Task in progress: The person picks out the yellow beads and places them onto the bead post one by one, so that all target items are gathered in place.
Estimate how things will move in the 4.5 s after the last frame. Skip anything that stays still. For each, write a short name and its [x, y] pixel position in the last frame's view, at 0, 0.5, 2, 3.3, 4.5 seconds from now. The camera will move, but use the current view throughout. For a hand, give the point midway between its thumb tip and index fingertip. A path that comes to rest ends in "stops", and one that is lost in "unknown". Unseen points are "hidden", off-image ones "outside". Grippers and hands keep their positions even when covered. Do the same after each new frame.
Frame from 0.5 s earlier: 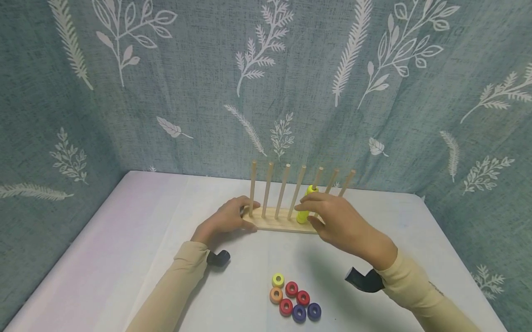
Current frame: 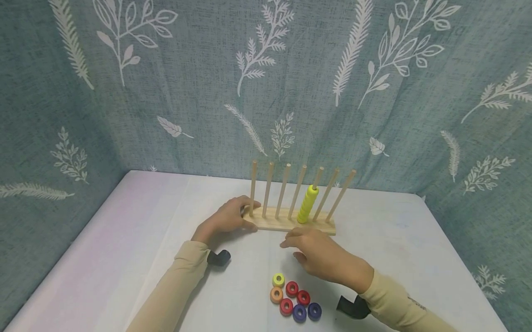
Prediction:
yellow ring bead: [278, 279] [278, 279] [278, 277] [296, 256] [316, 225]
right hand: [282, 249] [272, 268] [271, 280] [285, 256] [303, 227]

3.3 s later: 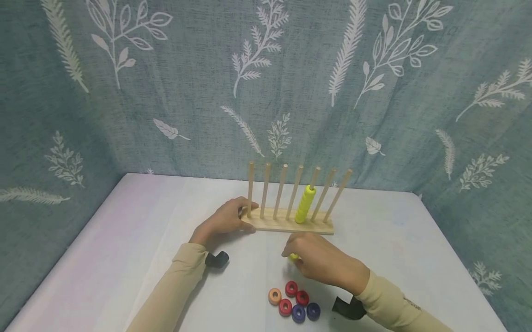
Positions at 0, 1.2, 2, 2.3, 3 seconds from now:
yellow ring bead: [293, 256] [313, 225] [325, 200] [328, 187] hidden
right hand: [282, 256] [301, 227] [311, 203] [316, 190] unknown

